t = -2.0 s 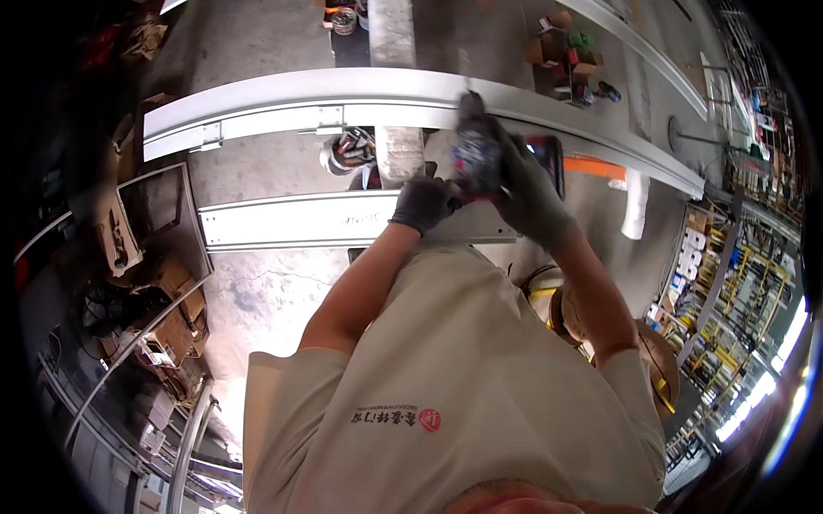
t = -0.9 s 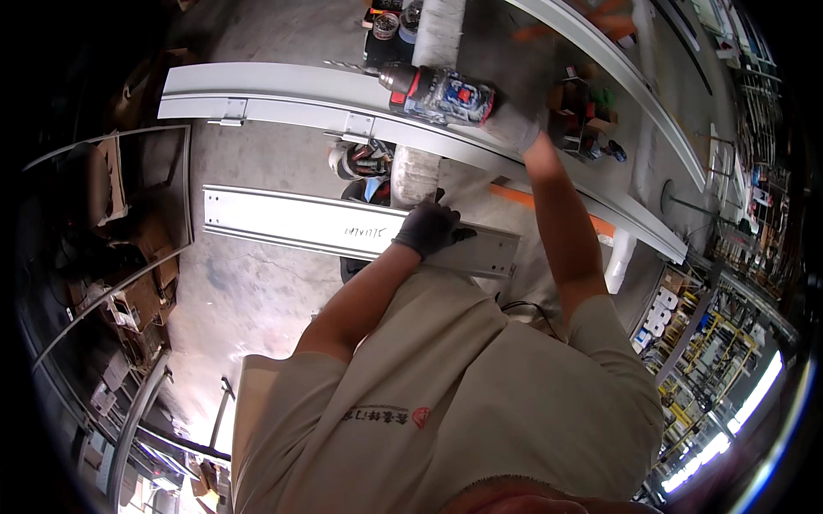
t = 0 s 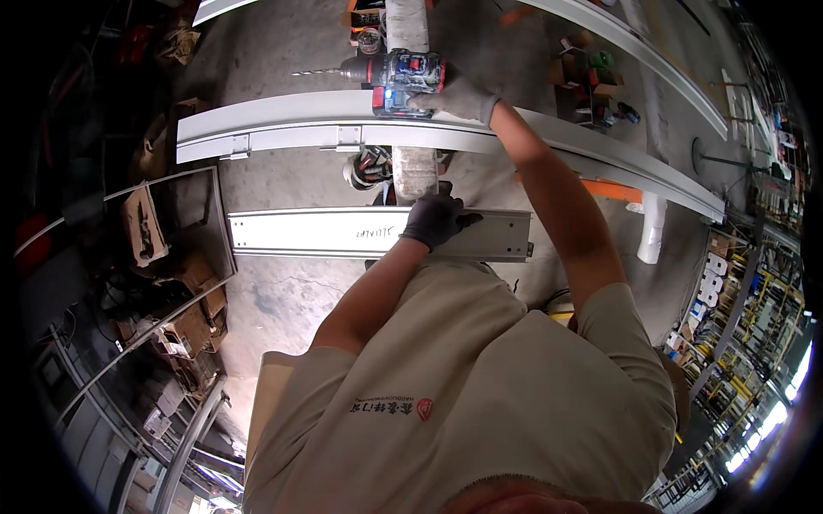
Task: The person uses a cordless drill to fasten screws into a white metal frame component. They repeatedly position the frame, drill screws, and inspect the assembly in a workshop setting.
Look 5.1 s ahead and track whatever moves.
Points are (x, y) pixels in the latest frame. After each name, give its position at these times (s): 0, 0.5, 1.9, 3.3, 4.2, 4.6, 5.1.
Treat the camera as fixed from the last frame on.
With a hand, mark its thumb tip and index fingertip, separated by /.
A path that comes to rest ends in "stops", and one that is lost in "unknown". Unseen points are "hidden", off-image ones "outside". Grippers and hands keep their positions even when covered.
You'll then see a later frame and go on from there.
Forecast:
cordless drill: (405, 77) (404, 76) (423, 79) stops
short white metal profile with holes: (381, 233) (381, 232) (405, 227) (397, 229) (407, 232) stops
left hand: (476, 218)/(451, 213) (476, 218)/(452, 213) (463, 217)/(444, 207) (458, 217)/(444, 205) (488, 244)/(500, 200) (495, 249)/(505, 199) (492, 253)/(505, 205)
right hand: (408, 105)/(403, 82) (408, 107)/(402, 86) (532, 243)/(516, 240) (520, 241)/(506, 235) (516, 237)/(506, 231) (519, 241)/(511, 235) (516, 244)/(509, 239)

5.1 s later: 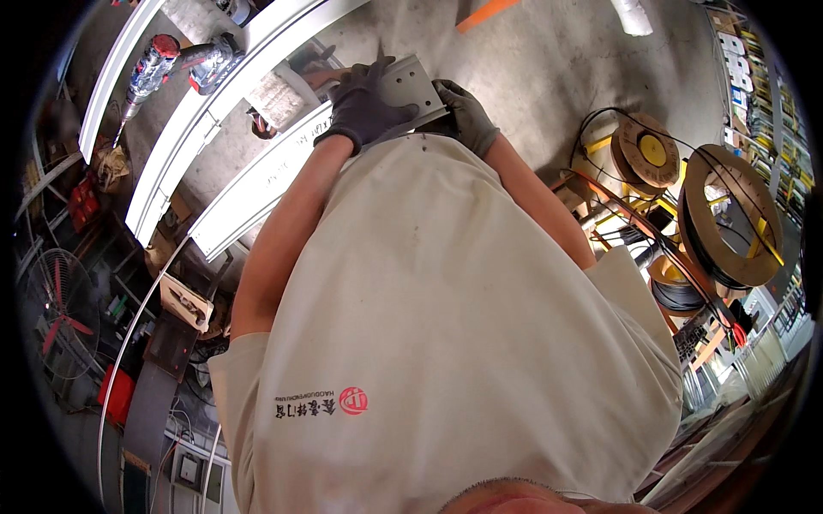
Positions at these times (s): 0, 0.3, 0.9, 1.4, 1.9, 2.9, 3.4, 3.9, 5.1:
cordless drill: (165, 59) (165, 59) (165, 59) (165, 59) (165, 59) (165, 59) (165, 59) (154, 75) outside
short white metal profile with holes: (305, 149) (304, 150) (301, 148) (299, 151) (301, 151) (298, 151) (297, 164) (291, 166) (278, 165)
small metal connector insert: hidden hidden hidden hidden hidden (447, 101) (435, 87) stops
left hand: (412, 110)/(389, 55) (410, 107)/(391, 61) (376, 94)/(362, 84) (386, 100)/(367, 86) (412, 116)/(395, 70) (402, 112)/(380, 72) (365, 93)/(350, 100) (367, 88)/(353, 94) (352, 93)/(342, 91)
right hand: (437, 84)/(428, 85) (439, 87)/(429, 89) (420, 87)/(412, 96) (424, 97)/(418, 102) (428, 94)/(420, 101) (434, 78)/(441, 103) (369, 23)/(374, 9) (201, 68)/(196, 43) outside

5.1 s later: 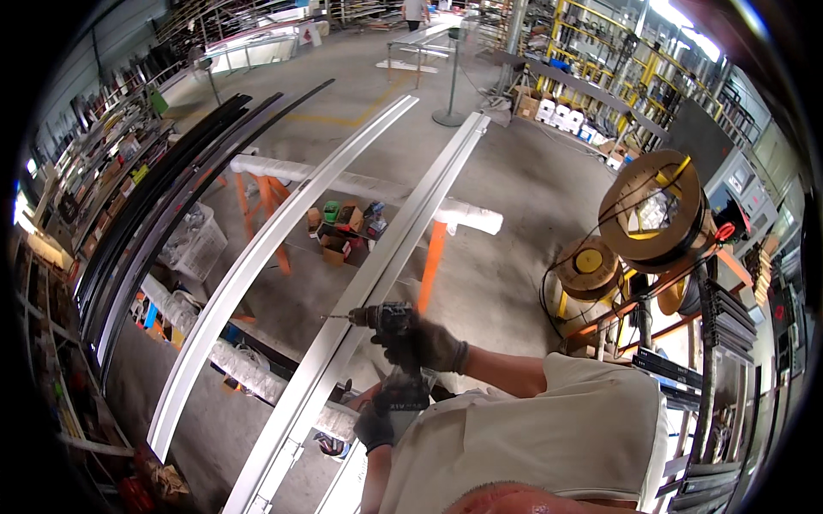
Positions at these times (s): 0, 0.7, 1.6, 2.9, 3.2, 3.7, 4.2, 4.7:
cordless drill: (393, 334) (448, 316) (459, 314) (458, 376) (438, 389) (427, 390) (434, 382) (430, 381)
right hand: (411, 315)/(376, 325) (472, 298)/(439, 300) (485, 280)/(446, 293) (476, 388)/(454, 361) (458, 397)/(437, 374) (444, 398)/(429, 380) (459, 392)/(446, 382) (456, 392)/(442, 380)

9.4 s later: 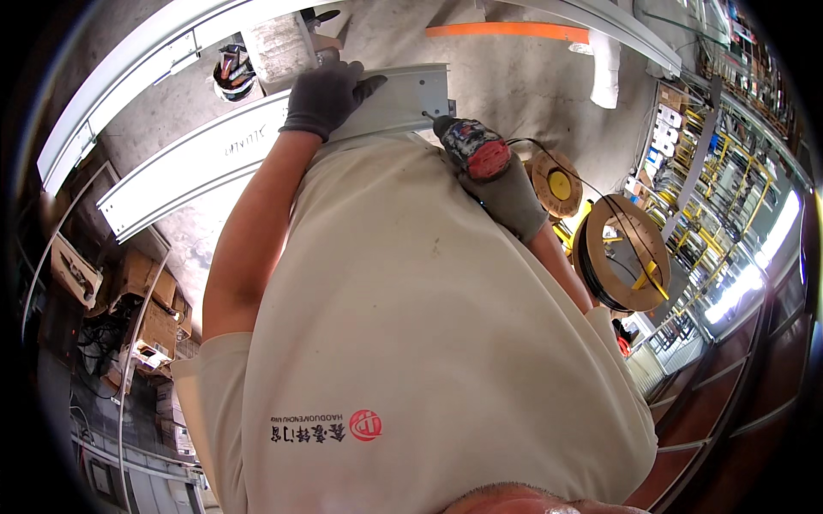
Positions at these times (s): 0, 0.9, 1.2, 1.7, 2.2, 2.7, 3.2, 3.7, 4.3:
cordless drill: (475, 149) (472, 153) (475, 153) (473, 150) (470, 152) (474, 148) (496, 150) outside outside
left hand: (379, 81)/(350, 77) (376, 82)/(351, 77) (379, 83)/(350, 79) (377, 81)/(350, 78) (377, 83)/(352, 78) (373, 82)/(352, 73) (379, 81)/(350, 80) (384, 81)/(357, 81) (390, 82)/(367, 78)
right hand: (456, 172)/(461, 135) (454, 178)/(458, 130) (454, 176)/(460, 129) (455, 175)/(459, 131) (453, 176)/(456, 131) (455, 172)/(457, 130) (486, 184)/(485, 153) (385, 11)/outside outside

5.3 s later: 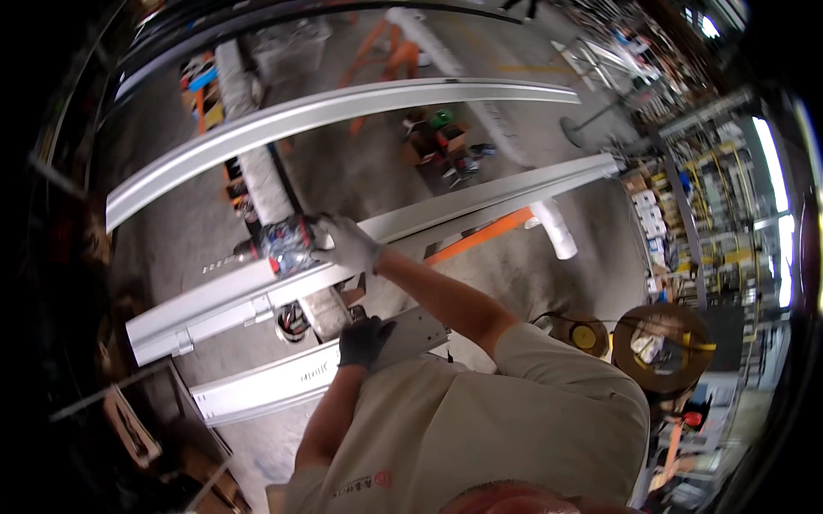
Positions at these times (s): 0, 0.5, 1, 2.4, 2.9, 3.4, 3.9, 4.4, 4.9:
short white metal profile with holes: (324, 369) (325, 367) (326, 367) (345, 359) (340, 360) stops
left hand: (392, 325)/(376, 329) (388, 329)/(372, 333) (397, 335)/(383, 310) (425, 344)/(408, 307) (419, 331)/(405, 305) (418, 329)/(405, 316) (412, 341)/(411, 304) (417, 345)/(414, 304) (418, 343)/(414, 305)
right hand: (313, 252)/(311, 225) (433, 324)/(425, 321) (437, 324)/(426, 323) (440, 332)/(431, 332) (441, 331)/(425, 330) (435, 335)/(423, 333) (433, 332)/(421, 332) (431, 330)/(420, 331) (431, 323)/(416, 329)

